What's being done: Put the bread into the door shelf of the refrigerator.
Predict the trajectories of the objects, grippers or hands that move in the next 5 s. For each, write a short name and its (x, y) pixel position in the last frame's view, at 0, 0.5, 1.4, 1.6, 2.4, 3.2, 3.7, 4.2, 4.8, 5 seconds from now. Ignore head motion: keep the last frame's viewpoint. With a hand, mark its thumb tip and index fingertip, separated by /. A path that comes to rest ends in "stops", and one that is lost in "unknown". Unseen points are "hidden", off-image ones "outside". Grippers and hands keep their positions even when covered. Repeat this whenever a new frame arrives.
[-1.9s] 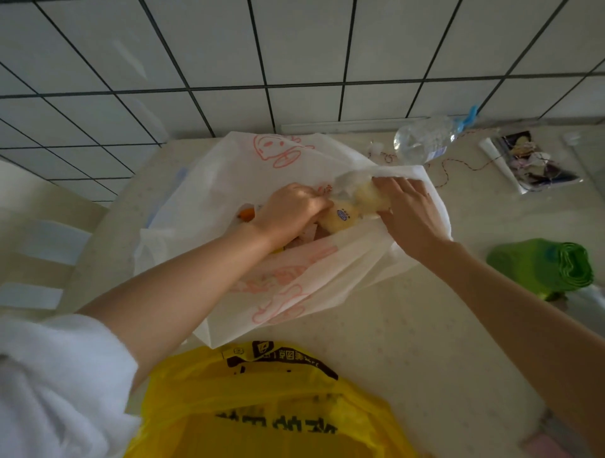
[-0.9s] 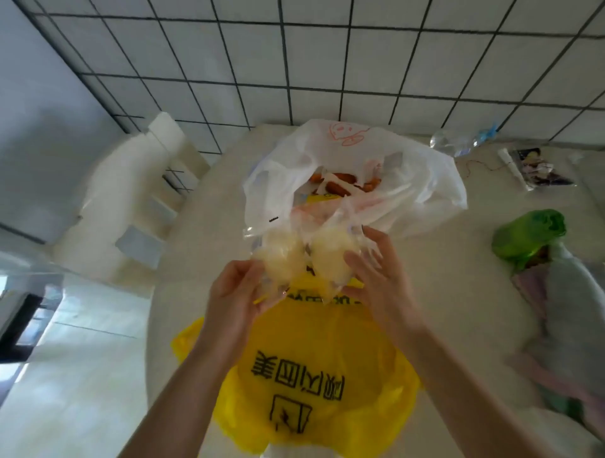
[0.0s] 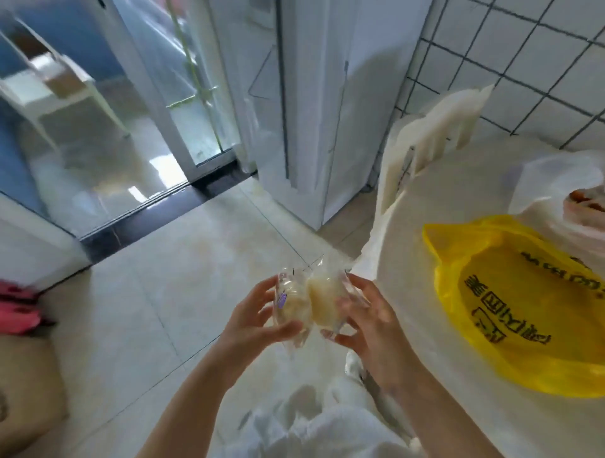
round wrapped bread with blue logo: (293, 304) (157, 248) (127, 109) (131, 84) outside outside outside outside outside outside
pale round bread in clear wrapper: (327, 298) (218, 247) (157, 113) (161, 95) outside outside outside outside outside outside
left hand: (305, 332)/(292, 280) (164, 261)/(139, 230) (119, 117)/(113, 82) (118, 91)/(116, 52) outside outside outside outside outside outside
right hand: (337, 298)/(339, 276) (216, 233)/(217, 216) (142, 88)/(150, 84) (141, 68)/(160, 65) outside outside outside outside outside outside

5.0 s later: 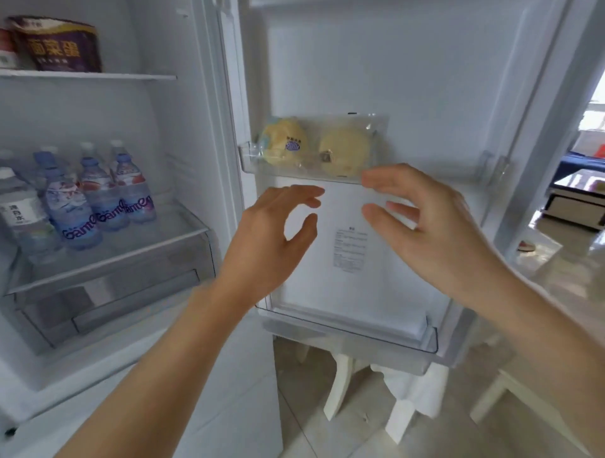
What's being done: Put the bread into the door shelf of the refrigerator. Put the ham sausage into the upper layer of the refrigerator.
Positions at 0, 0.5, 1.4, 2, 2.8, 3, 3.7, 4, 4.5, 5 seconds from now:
left hand: (313, 215)/(321, 187) (435, 393)/(443, 377) (567, 406)/(568, 401) (489, 296)/(488, 295) (421, 234)/(419, 233) (409, 226)/(405, 225) (374, 232)/(368, 229) (365, 235)/(349, 229) (350, 233)/(342, 223) (374, 231)/(368, 222)
right hand: (364, 206)/(359, 176) (476, 404)/(467, 377) outside (512, 287)/(505, 280) (439, 217)/(433, 216) (421, 213)/(414, 212) (387, 226)/(381, 222) (392, 229)/(383, 222) (386, 219)/(379, 211) (378, 226)/(375, 230)

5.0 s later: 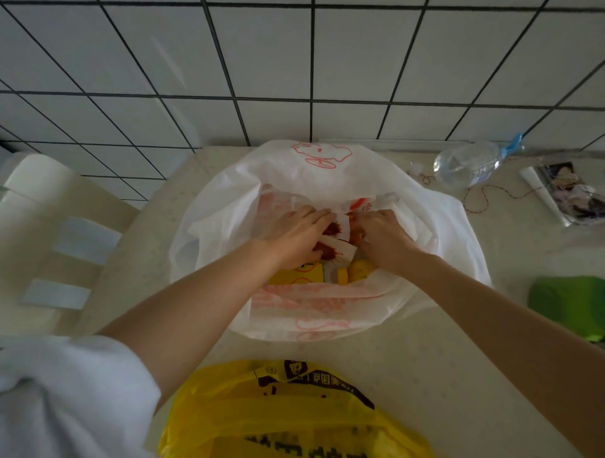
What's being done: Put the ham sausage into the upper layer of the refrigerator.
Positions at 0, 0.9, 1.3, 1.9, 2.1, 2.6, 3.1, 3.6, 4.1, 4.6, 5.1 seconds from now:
small vacuum-packed sausage packets: (329, 243) (276, 257) (282, 260) (240, 226) (160, 306) outside hidden hidden hidden hidden hidden
bunch of orange ham sausage sticks: (337, 232) (302, 238) (313, 241) (332, 242) (312, 271) outside outside hidden hidden hidden hidden
left hand: (320, 249)/(334, 209) (269, 256)/(268, 260) (281, 262)/(289, 253) (249, 230)/(234, 217) (164, 310)/(145, 288) outside unknown
right hand: (355, 236)/(344, 238) (304, 267)/(316, 217) (301, 259)/(298, 221) (331, 258)/(336, 229) (310, 296)/(322, 262) outside unknown

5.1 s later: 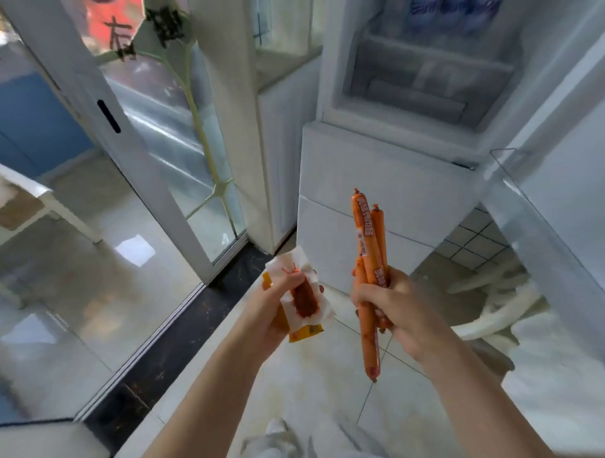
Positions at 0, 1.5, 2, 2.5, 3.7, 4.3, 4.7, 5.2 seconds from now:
small vacuum-packed sausage packets: (300, 296) outside outside outside hidden hidden outside outside
bunch of orange ham sausage sticks: (371, 276) outside outside outside outside outside stops
left hand: (304, 280)/(307, 271) outside outside outside outside outside outside outside
right hand: (350, 298)/(351, 288) outside outside outside outside outside outside outside

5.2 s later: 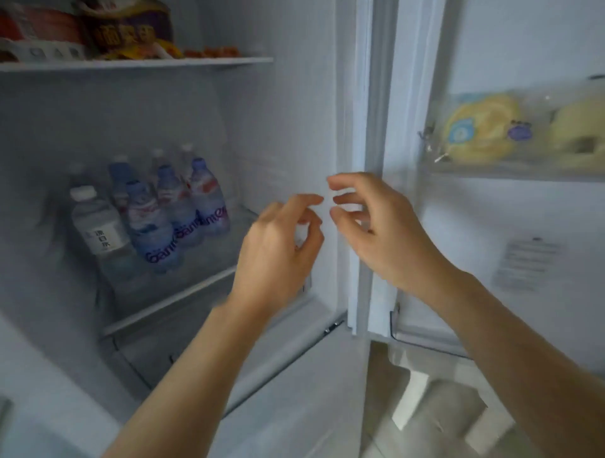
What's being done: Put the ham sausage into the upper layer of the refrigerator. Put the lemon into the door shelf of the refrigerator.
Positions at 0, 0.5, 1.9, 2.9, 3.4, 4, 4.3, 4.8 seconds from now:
left hand: (316, 223)/(322, 198) outside outside (543, 254)/(532, 250) (485, 224)/(475, 221) (448, 219)/(445, 210) (437, 230)/(424, 219) (456, 219)/(447, 217)
right hand: (332, 207)/(329, 180) outside outside (583, 233)/(571, 232) (513, 210)/(503, 209) (454, 204)/(447, 202) (465, 222)/(445, 210) (465, 219)/(453, 218)

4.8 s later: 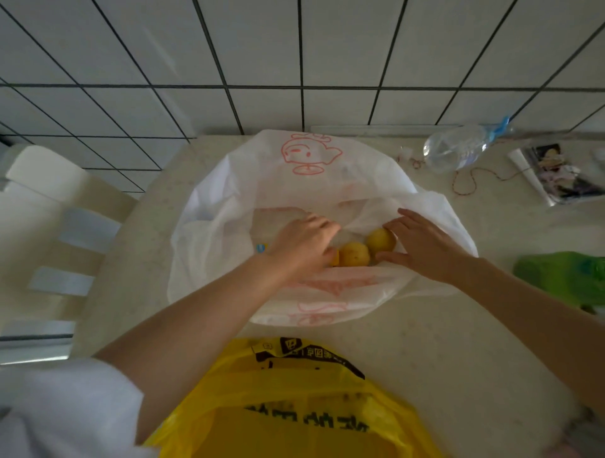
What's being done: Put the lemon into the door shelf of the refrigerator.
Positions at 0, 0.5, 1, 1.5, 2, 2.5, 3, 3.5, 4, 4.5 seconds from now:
small yellow lemon: (354, 254) (361, 252) (299, 293) outside hidden hidden hidden hidden hidden hidden
round yellow lemon: (380, 242) (383, 238) (370, 273) outside outside hidden hidden hidden hidden hidden
left hand: (336, 246)/(337, 225) (366, 262)/(360, 236) (322, 294)/(303, 252) outside unknown
right hand: (377, 256)/(384, 226) (374, 255)/(383, 222) (350, 299)/(369, 246) outside outside unknown

